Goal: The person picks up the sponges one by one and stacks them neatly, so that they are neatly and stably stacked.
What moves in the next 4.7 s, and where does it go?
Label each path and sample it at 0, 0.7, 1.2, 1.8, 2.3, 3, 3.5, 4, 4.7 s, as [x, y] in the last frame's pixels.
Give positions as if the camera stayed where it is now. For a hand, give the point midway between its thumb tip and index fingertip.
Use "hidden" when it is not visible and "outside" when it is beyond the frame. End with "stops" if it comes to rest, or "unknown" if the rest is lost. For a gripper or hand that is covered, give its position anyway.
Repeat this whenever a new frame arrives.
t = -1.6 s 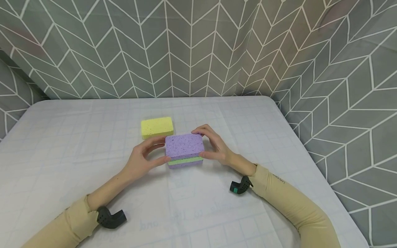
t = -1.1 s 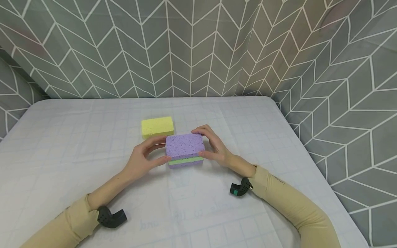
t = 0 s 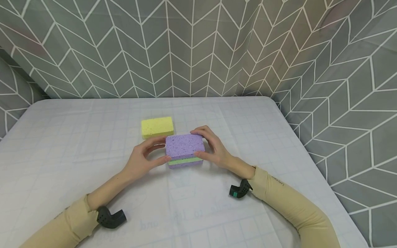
left hand: [166, 149] [166, 149] [165, 149] [163, 146] [159, 141] [153, 137] [146, 133] [142, 130] [142, 129]

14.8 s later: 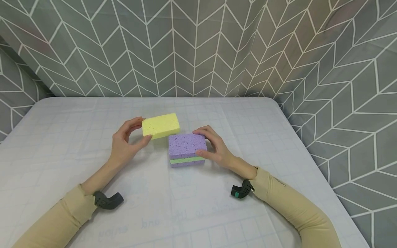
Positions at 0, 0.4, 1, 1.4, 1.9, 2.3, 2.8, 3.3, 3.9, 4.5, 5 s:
yellow sponge: [161, 125] [162, 127] [160, 125] [162, 127] [164, 128] [167, 130] [169, 131] [172, 134] [176, 137] [179, 139] [179, 139]
left hand: [143, 129] [144, 129] [143, 129] [144, 130] [145, 131] [148, 133] [150, 135] [154, 137] [157, 140] [159, 142] [160, 142]

